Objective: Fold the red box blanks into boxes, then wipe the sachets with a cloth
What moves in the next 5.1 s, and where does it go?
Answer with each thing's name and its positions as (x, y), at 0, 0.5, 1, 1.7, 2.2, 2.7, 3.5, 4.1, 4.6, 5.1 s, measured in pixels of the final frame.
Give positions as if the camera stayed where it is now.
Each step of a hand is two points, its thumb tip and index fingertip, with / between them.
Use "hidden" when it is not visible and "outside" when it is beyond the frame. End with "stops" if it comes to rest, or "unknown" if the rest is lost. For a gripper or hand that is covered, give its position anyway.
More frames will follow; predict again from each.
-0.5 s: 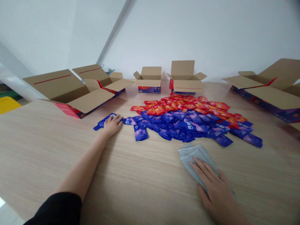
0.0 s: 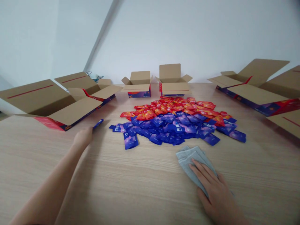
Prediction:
grey cloth: (195, 164) (200, 164) (199, 162) (199, 161) (202, 164) (203, 162) (177, 161) (185, 159) (181, 160) (187, 160)
blue sachet: (97, 125) (121, 116) (145, 107) stops
red sachet: hidden hidden (158, 112) (128, 114) (153, 179) (173, 185) (192, 162) (175, 173) (179, 178) (179, 174)
right hand: (202, 187)/(189, 167) (206, 185)/(193, 165) (207, 186)/(193, 164) (206, 184)/(192, 163) (206, 182)/(194, 162) (208, 181)/(196, 162) (179, 182)/(169, 162) (183, 178)/(175, 160) (185, 183)/(171, 165) (191, 181)/(181, 164)

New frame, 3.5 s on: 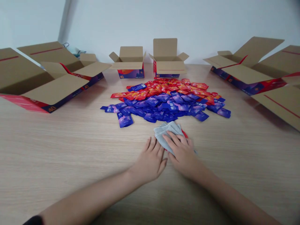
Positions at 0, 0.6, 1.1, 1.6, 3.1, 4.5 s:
grey cloth: (170, 135) (177, 133) (173, 134) (179, 133) (174, 139) (184, 134)
red sachet: (183, 135) (167, 145) (171, 148) (171, 145) (170, 147) (173, 144)
left hand: (168, 161)/(167, 144) (166, 164)/(164, 146) (168, 165)/(168, 148) (167, 165)/(169, 147) (165, 159)/(167, 144) (162, 158)/(165, 147)
right hand: (170, 151)/(162, 136) (174, 147)/(167, 134) (175, 151)/(164, 138) (181, 149)/(173, 137) (175, 148)/(170, 134) (179, 143)/(178, 131)

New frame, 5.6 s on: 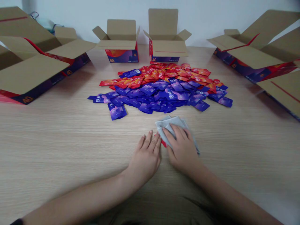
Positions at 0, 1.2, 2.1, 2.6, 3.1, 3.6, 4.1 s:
grey cloth: (173, 130) (180, 130) (176, 131) (174, 130) (171, 130) (173, 130) (176, 131)
right hand: (168, 144)/(163, 130) (171, 141)/(169, 126) (170, 143)/(167, 128) (169, 142)/(166, 127) (166, 143)/(163, 128) (168, 143)/(165, 128) (170, 143)/(167, 128)

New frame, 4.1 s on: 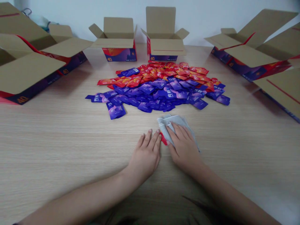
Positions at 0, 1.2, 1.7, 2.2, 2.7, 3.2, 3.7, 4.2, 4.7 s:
grey cloth: (175, 129) (187, 127) (189, 123) (186, 126) (181, 127) (175, 128) (172, 128) (168, 128) (173, 135)
red sachet: (164, 139) (170, 135) (172, 134) (170, 135) (168, 135) (164, 139) (162, 140) (185, 130) (164, 141)
right hand: (169, 141)/(166, 126) (177, 136)/(177, 122) (180, 132)/(180, 120) (177, 135)/(175, 122) (174, 139)/(170, 125) (168, 143)/(164, 128) (167, 143)/(164, 127) (163, 145)/(159, 128) (174, 133)/(175, 119)

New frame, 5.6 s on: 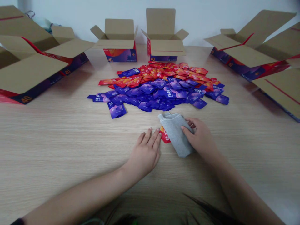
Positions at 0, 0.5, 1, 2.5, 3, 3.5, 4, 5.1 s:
grey cloth: (177, 133) (174, 135) (176, 135) (204, 149) (181, 155) (175, 138) (171, 130) (192, 127)
left hand: (157, 149)/(161, 135) (157, 149)/(160, 134) (158, 149)/(160, 135) (163, 104)/(172, 111) (177, 111)/(184, 117) unknown
right hand: (183, 127)/(183, 122) (178, 133)/(181, 126) (180, 133)/(178, 128) unknown

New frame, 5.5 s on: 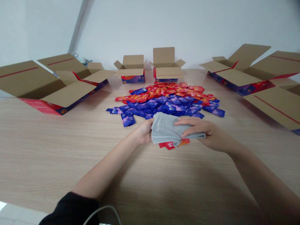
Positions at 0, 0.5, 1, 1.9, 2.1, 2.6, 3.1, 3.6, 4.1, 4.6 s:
grey cloth: (173, 129) (173, 128) (188, 131) (196, 122) (172, 133) (170, 138) (185, 135) (185, 136) (179, 137) (178, 139)
red sachet: (173, 144) (173, 144) (173, 144) (176, 140) (171, 142) (184, 137) (171, 140) (173, 140) (168, 144) (166, 144)
left hand: (165, 120)/(172, 121) (165, 116)/(171, 116) (184, 163)/(195, 151) (164, 158)/(168, 146) (163, 158)/(167, 146) (163, 159)/(166, 150) (165, 159)/(168, 145) stops
right hand: (189, 135)/(180, 138) (195, 145)/(184, 137) (191, 131)/(187, 130) (197, 124)/(191, 115) (179, 142)/(172, 129) (162, 154)/(159, 136) (179, 146)/(173, 133) (187, 147)/(180, 132) (181, 150)/(172, 137) (179, 153)/(172, 138)

